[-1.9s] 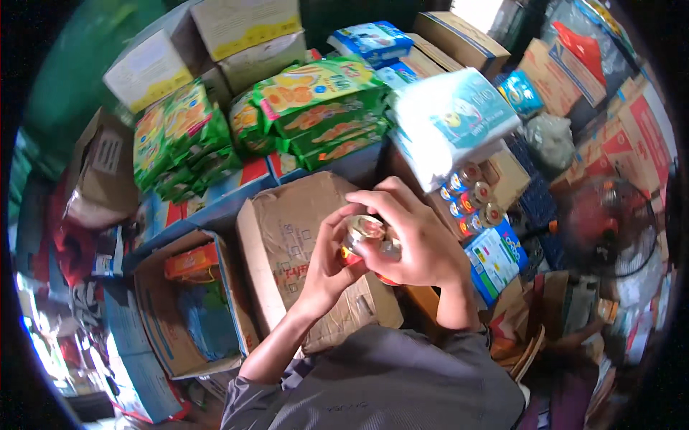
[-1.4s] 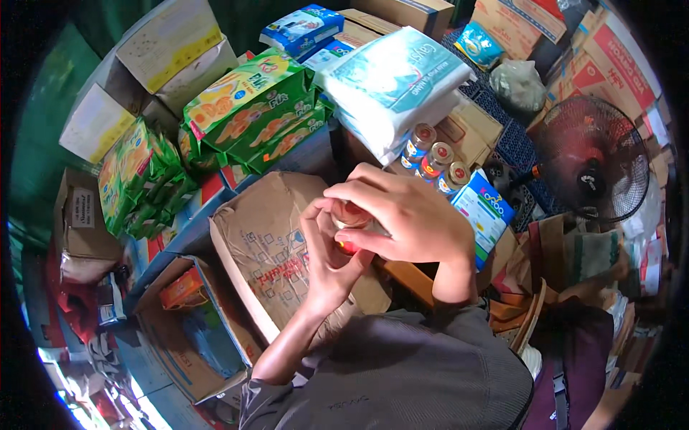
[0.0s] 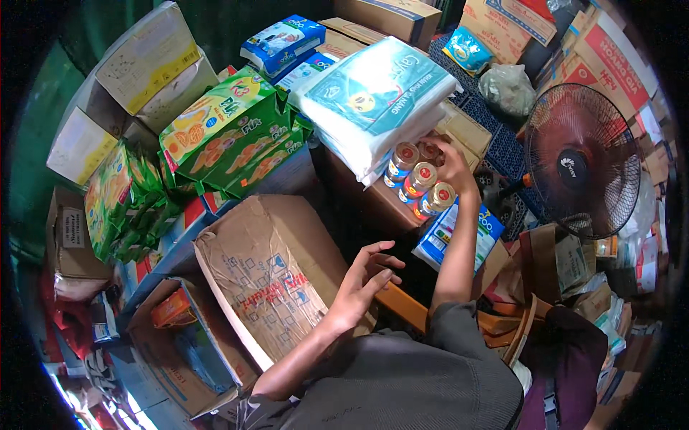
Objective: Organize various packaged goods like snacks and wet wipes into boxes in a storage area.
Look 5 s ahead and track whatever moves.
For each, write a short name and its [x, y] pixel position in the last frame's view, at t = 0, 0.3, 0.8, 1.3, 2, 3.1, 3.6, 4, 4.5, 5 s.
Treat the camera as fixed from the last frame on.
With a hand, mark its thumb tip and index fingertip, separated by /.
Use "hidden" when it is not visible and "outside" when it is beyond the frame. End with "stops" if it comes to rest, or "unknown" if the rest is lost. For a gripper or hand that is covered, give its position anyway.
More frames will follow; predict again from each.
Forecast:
blue can with gold lid: [438, 199] [438, 199] [438, 199] [438, 199] [438, 199] [438, 199] [438, 199] [438, 199] [438, 195] [457, 185]
right hand: [420, 170]/[421, 141] [419, 175]/[420, 139] [439, 157]/[435, 148] [431, 153]/[423, 145] [428, 160]/[419, 148] [433, 153]/[422, 144] [440, 150]/[429, 143] [447, 171]/[457, 167] [437, 201]/[452, 181] [456, 186]/[467, 174]

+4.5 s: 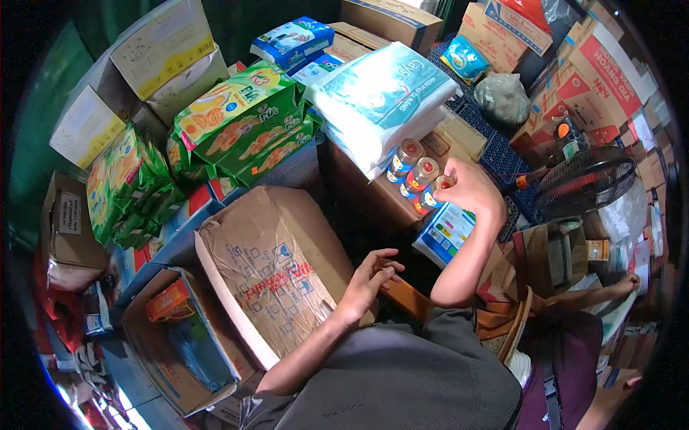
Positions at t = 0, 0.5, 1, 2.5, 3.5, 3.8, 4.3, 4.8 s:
blue can with gold lid: [439, 189] [455, 182] [447, 184] stops
red can with gold lid: [422, 173] [422, 173] [422, 173] [423, 139] hidden hidden hidden [423, 139]
orange Kid Grow box: [169, 302] [169, 302] [169, 302] [169, 302] [169, 302] [169, 302] [174, 297] [186, 322]
left hand: [391, 269]/[395, 252] [392, 270]/[396, 254] [391, 270]/[395, 254] [388, 270]/[391, 254] outside [251, 319]/[246, 323] [182, 308]/[168, 292] [185, 328]/[177, 312]
right hand: [438, 194]/[452, 177] [455, 183]/[465, 172] [443, 186]/[447, 180] [427, 151]/[432, 125] [279, 229]/[270, 229] [250, 291]/[236, 289] [256, 334]/[243, 331] [260, 362]/[256, 356]

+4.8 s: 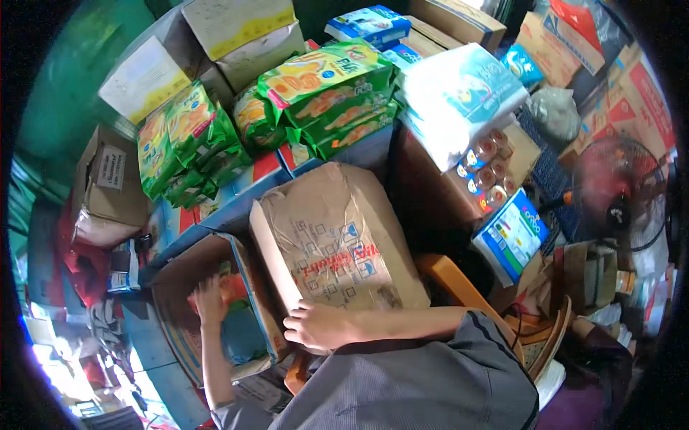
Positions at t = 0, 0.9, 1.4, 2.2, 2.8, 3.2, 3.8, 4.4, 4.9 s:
orange Kid Grow box: [222, 291] [204, 314] [333, 337] [606, 139] [551, 151] [538, 145] [540, 147] [530, 151] [498, 175]
left hand: [220, 296]/[214, 279] [207, 357]/[164, 347] [295, 354]/[247, 337] [438, 291]/[436, 229] [495, 334]/[519, 310] [487, 329]/[511, 307] [482, 330]/[503, 317] [461, 318]/[477, 305] [332, 297]/[333, 286]
right hand: [303, 340]/[300, 333] [275, 348]/[234, 314] [358, 324]/[348, 285] [623, 181]/[638, 190] [551, 132]/[570, 121] [535, 125]/[552, 115] [539, 129]/[553, 99] [555, 115]/[563, 92] [394, 142]/[380, 126]

